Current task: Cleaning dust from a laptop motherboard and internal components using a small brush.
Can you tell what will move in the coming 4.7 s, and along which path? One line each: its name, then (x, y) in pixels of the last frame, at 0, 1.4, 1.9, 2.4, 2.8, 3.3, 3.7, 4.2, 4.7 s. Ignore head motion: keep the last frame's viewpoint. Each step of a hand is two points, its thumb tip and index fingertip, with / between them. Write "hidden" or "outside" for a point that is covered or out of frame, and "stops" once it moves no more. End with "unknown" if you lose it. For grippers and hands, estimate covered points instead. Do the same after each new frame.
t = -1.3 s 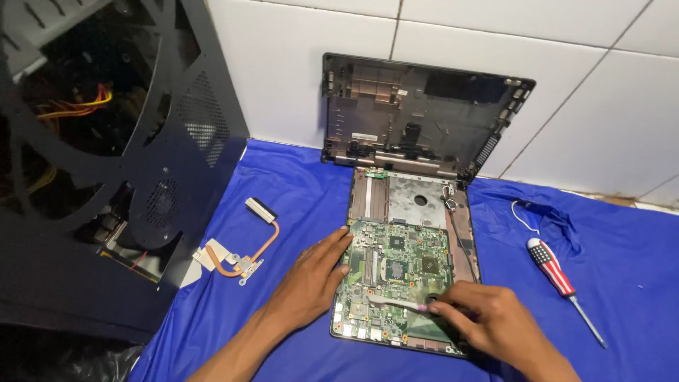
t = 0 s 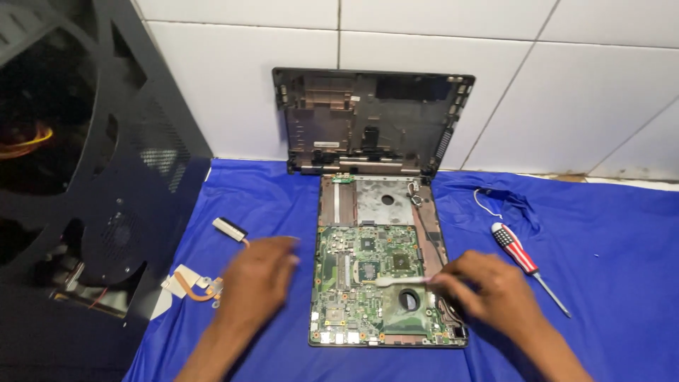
white and pink toothbrush: (421, 280) (416, 263) (413, 273) (405, 298) (395, 303) (399, 299) (388, 302) (385, 300) (394, 292)
heatsink with copper heat pipe: (223, 274) (298, 273) (327, 299) (322, 312) (315, 320) stops
left hand: (292, 260)/(296, 242) (317, 277)/(331, 263) (339, 312)/(328, 317) (351, 320)/(339, 319) (351, 324)/(337, 330) (349, 321)/(334, 325) (347, 323)/(335, 329) (347, 321)/(331, 330) (344, 323)/(328, 333)
right hand: (435, 283)/(439, 279) (433, 262)/(424, 261) (421, 256)/(427, 277) (413, 289)/(431, 299) (403, 300)/(418, 302) (408, 298)/(416, 302) (397, 301)/(401, 307) (395, 302)/(409, 309) (403, 294)/(416, 304)

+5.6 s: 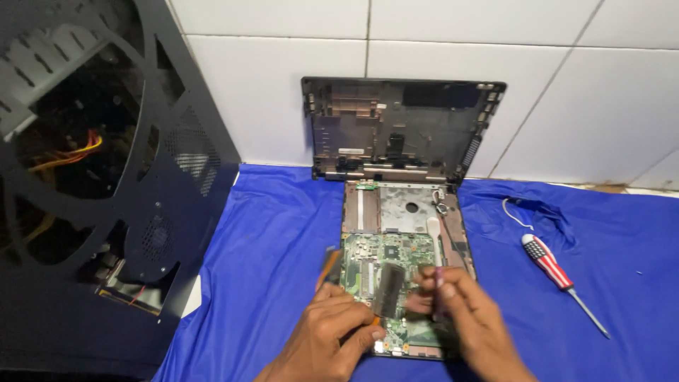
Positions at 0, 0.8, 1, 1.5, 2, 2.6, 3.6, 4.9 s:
white and pink toothbrush: (438, 270) (443, 288) (388, 257) (353, 284) (371, 321) (339, 289) (365, 309) (379, 314)
heatsink with copper heat pipe: (359, 314) (434, 333) (447, 328) (483, 276) (457, 264) (401, 238) (460, 263) (462, 260)
left hand: (385, 328)/(370, 336) (447, 291)/(431, 280) (386, 230)/(406, 247) (345, 286)/(352, 289) (368, 314)/(375, 318) (372, 311)/(363, 280) (364, 310)/(369, 307) (374, 316)/(372, 321)
right hand: (444, 290)/(423, 282) (449, 301)/(421, 296) (480, 285)/(428, 274) (496, 267)/(479, 243) (419, 311)/(419, 270) (450, 312)/(436, 295) (473, 263)/(458, 274) (477, 261)/(457, 270)

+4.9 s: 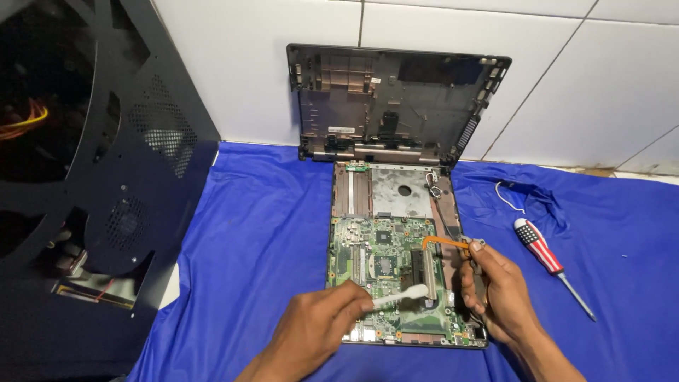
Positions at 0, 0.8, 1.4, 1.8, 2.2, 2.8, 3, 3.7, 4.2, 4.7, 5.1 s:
white and pink toothbrush: (373, 302) (373, 327) (374, 326) (360, 287) (369, 304) (358, 294) (352, 289) (355, 294) (350, 285) (359, 300) (351, 284)
heatsink with copper heat pipe: (456, 244) (456, 245) (453, 247) (451, 252) (451, 250) (448, 250) (446, 249) (445, 250) (447, 249) (444, 253) (444, 254)
left hand: (368, 305)/(366, 309) (368, 324)/(373, 330) (371, 323)/(372, 331) (348, 288)/(354, 297) (366, 301)/(363, 315) (366, 305)/(358, 295) (358, 297)/(355, 288) (359, 302)/(361, 294) (353, 292)/(353, 282) (364, 307)/(366, 300) (349, 291)/(355, 290)
right hand: (472, 245)/(451, 254) (471, 246)/(456, 258) (467, 247)/(458, 263) (464, 250)/(458, 268) (465, 249)/(458, 263) (460, 248)/(452, 252) (459, 249)/(456, 229) (462, 249)/(458, 240) (463, 250)/(460, 241) (459, 251)/(454, 242) (458, 253)/(454, 244)

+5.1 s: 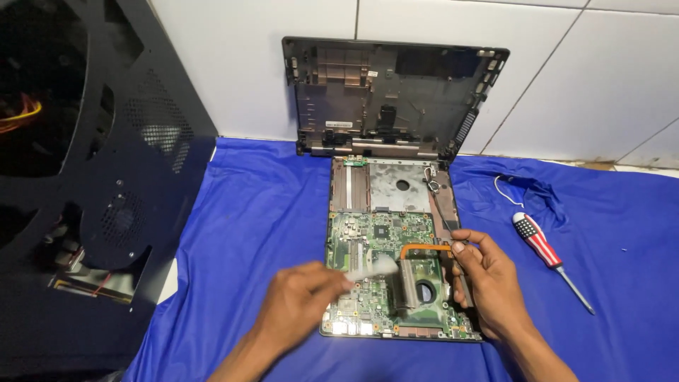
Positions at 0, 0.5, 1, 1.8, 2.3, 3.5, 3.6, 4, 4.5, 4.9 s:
white and pink toothbrush: (348, 278) (349, 286) (343, 279) (346, 283) (351, 284) (361, 303) (354, 286) (360, 303) (350, 284) (362, 299)
heatsink with copper heat pipe: (441, 247) (442, 245) (440, 246) (434, 248) (429, 254) (442, 247) (442, 246) (441, 248) (438, 249) (435, 252)
left hand: (345, 284)/(351, 283) (350, 296)/(354, 295) (347, 285)/(348, 277) (348, 285)/(343, 286) (355, 291)/(355, 287) (365, 308)/(363, 308) (355, 292)/(355, 291) (361, 311)/(362, 310) (351, 290)/(351, 290) (365, 305)/(363, 303)

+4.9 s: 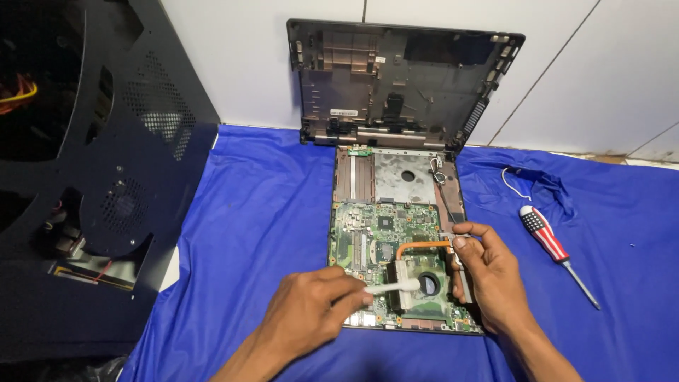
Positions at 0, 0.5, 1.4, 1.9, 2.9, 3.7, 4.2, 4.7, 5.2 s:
white and pink toothbrush: (366, 291) (361, 286) (360, 277) (346, 261) (357, 292) (352, 286) stops
left hand: (369, 296)/(367, 294) (361, 292)/(360, 289) (362, 286)/(360, 285) (344, 270)/(357, 249) (360, 296)/(368, 297) (350, 292)/(361, 299) (356, 283)/(360, 287) stops
right hand: (457, 240)/(453, 231) (462, 237)/(457, 229) (456, 245)/(459, 231) (458, 242)/(447, 231) (462, 240)/(453, 240) (456, 246)/(447, 244) (456, 245)/(447, 244) (452, 245)/(443, 246) (449, 248)/(439, 248)

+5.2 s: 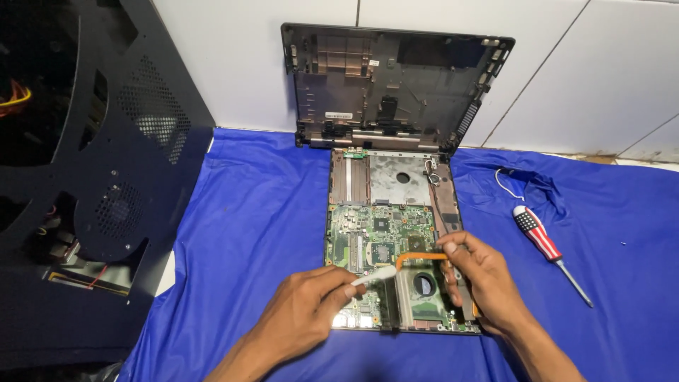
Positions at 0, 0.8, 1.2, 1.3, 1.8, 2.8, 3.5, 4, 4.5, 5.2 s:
white and pink toothbrush: (351, 283) (358, 294) (349, 282) (359, 300) (346, 278) (351, 290) (364, 306) (364, 302) (358, 304) (360, 293)
heatsink with copper heat pipe: (437, 256) (441, 251) (439, 254) (444, 248) (441, 249) (440, 250) (445, 248) (439, 257) (444, 249) (450, 240)
left hand: (354, 288)/(362, 293) (359, 298)/(365, 303) (353, 292)/(361, 296) (364, 301)/(371, 304) (348, 281)/(357, 286) (352, 292)/(355, 305) (362, 309)/(360, 318) (361, 307)/(362, 320) (354, 314)/(357, 324) (368, 302)/(379, 270)
right hand: (446, 249)/(436, 249) (452, 244)/(443, 245) (452, 245)/(441, 245) (457, 241)/(448, 241) (453, 241)/(444, 242) (453, 244)/(443, 244) (456, 240)/(450, 242) (449, 247)/(441, 249) (456, 241)/(448, 245) (468, 236)/(461, 239)

